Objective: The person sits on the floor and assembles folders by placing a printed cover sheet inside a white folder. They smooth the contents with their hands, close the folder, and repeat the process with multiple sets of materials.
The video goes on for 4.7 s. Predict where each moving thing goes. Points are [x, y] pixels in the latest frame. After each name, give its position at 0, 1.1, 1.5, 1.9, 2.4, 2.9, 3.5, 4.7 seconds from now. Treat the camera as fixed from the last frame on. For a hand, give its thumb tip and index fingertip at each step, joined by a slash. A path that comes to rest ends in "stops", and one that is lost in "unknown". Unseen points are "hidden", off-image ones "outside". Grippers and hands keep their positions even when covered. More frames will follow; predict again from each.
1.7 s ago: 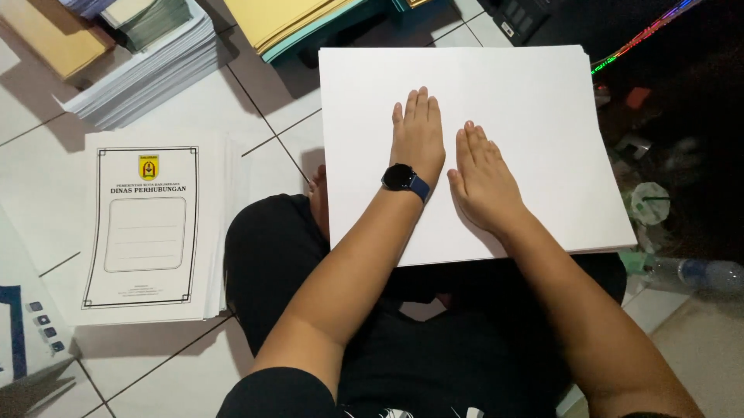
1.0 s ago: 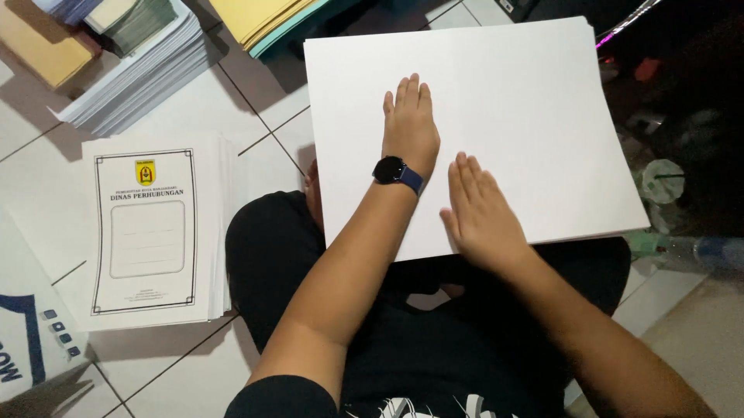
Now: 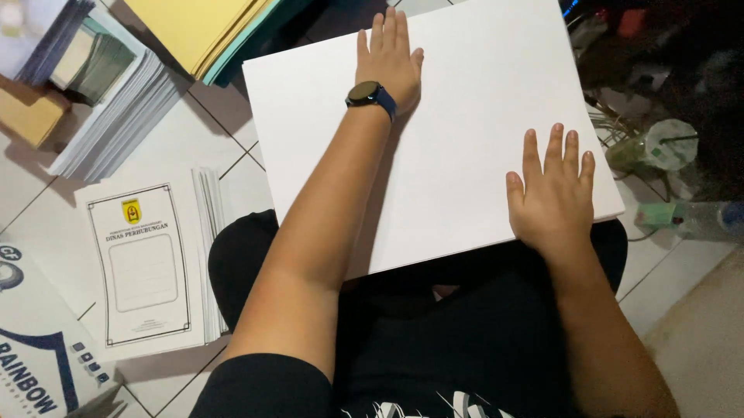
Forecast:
white folder with printed cover: [141, 266] [141, 266] [141, 266] [135, 266] outside [517, 83] [504, 119] [501, 125]
left hand: [418, 49]/[400, 14] [321, 218]/[325, 198] [161, 277]/[133, 277] [140, 299]/[92, 313] outside [329, 178]/[347, 153] [442, 191]/[421, 129] [437, 200]/[422, 133]
right hand: [512, 176]/[533, 133] [345, 231]/[380, 179] [208, 350]/[189, 308] [203, 349]/[187, 319] [164, 313]/[164, 251] [623, 171]/[678, 107] [603, 176]/[618, 130] [705, 135]/[617, 113]

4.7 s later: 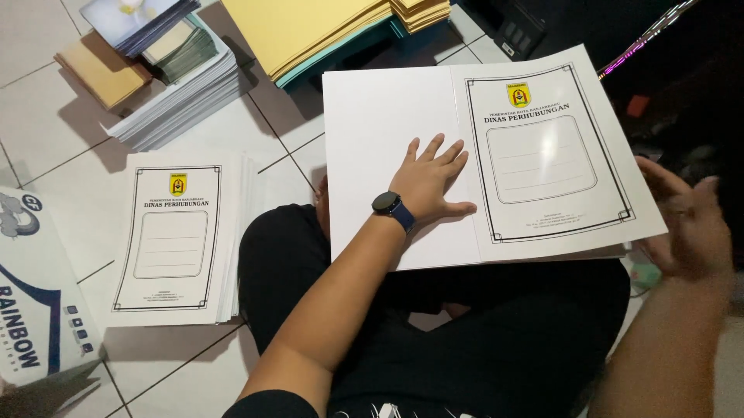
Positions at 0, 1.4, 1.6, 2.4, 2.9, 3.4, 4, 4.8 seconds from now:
white folder with printed cover: [539, 154] [470, 164] stops
left hand: [474, 211]/[467, 155] [432, 146]/[446, 117] [426, 146]/[438, 117] [416, 143]/[426, 109] [422, 137]/[427, 110] [466, 153]/[459, 129] [471, 116]/[458, 83] [458, 236]/[453, 201]
right hand: [707, 173]/[633, 159] [459, 196]/[461, 166] [444, 125]/[450, 98] [446, 187]/[458, 155] [438, 114]/[450, 82] [553, 193]/[567, 167] [554, 195]/[564, 163] [517, 219]/[520, 176]

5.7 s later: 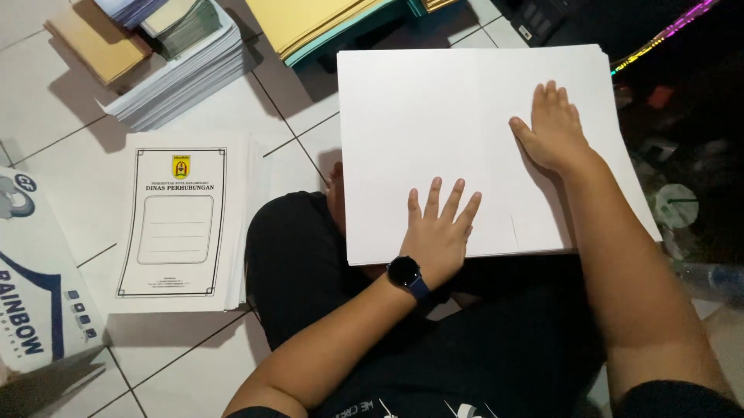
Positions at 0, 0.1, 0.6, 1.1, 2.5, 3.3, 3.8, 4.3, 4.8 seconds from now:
white folder with printed cover: [177, 224] [177, 224] [177, 224] [180, 221] [567, 149] [557, 146] [583, 135] [539, 135] [501, 149]
left hand: [467, 227]/[476, 193] [471, 229]/[484, 198] [348, 218]/[352, 203] [161, 267]/[109, 275] [497, 154]/[503, 145] [508, 191]/[500, 136] [501, 179]/[495, 138] [447, 111]/[453, 71] [519, 149]/[516, 107]
right hand: [511, 118]/[540, 90] [538, 145]/[578, 121] [391, 243]/[397, 194] [221, 323]/[217, 282] [655, 209]/[658, 168] [640, 204]/[653, 176] [742, 178]/[665, 144] [523, 200]/[517, 165] [494, 216]/[492, 180]

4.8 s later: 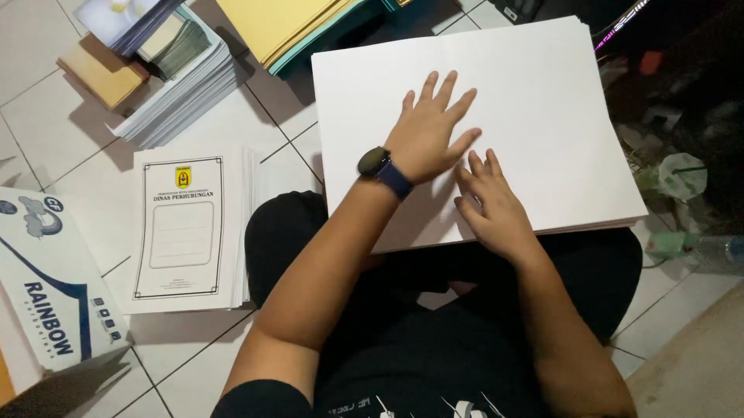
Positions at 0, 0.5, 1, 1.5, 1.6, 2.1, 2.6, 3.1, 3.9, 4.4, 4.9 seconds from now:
left hand: [473, 132]/[468, 91] [430, 123]/[433, 86] [432, 120]/[422, 83] [418, 108]/[408, 79] [410, 114]/[408, 80] [422, 111]/[410, 78] [483, 196]/[475, 157] [461, 48]/[445, 20] [425, 162]/[428, 127] [433, 157]/[423, 119] [444, 160]/[434, 124]
right hand: [458, 199]/[456, 165] [446, 150]/[454, 114] [443, 124]/[449, 88] [431, 102]/[438, 67] [423, 76]/[430, 43] [442, 221]/[452, 180] [514, 175]/[546, 139] [513, 178]/[546, 140] [462, 200]/[461, 164] [442, 48]/[451, 20] [507, 172]/[527, 137]

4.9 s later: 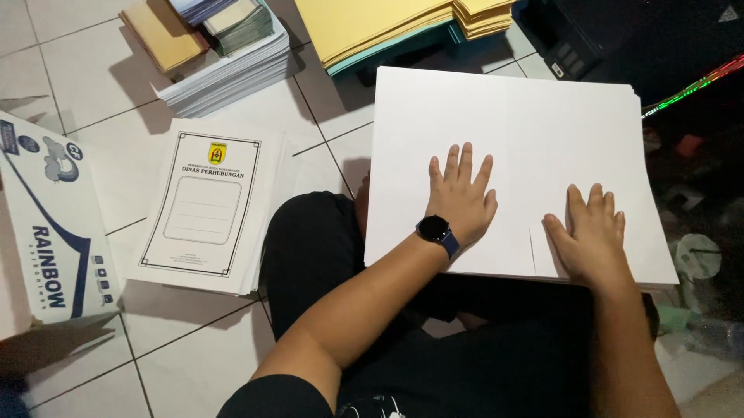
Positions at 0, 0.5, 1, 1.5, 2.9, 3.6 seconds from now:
white folder with printed cover: [205, 206] [205, 206] [205, 206] [205, 206] [159, 146] [593, 172]
left hand: [492, 193]/[489, 157] [530, 155]/[528, 118] [530, 143]/[533, 111] [418, 278]/[432, 263] [72, 245]/[47, 249] [507, 188]/[508, 166]
right hand: [549, 218]/[572, 188] [549, 214]/[575, 184] [554, 211]/[580, 181] [438, 249]/[463, 208] [264, 224]/[284, 175] [679, 247]/[682, 213]

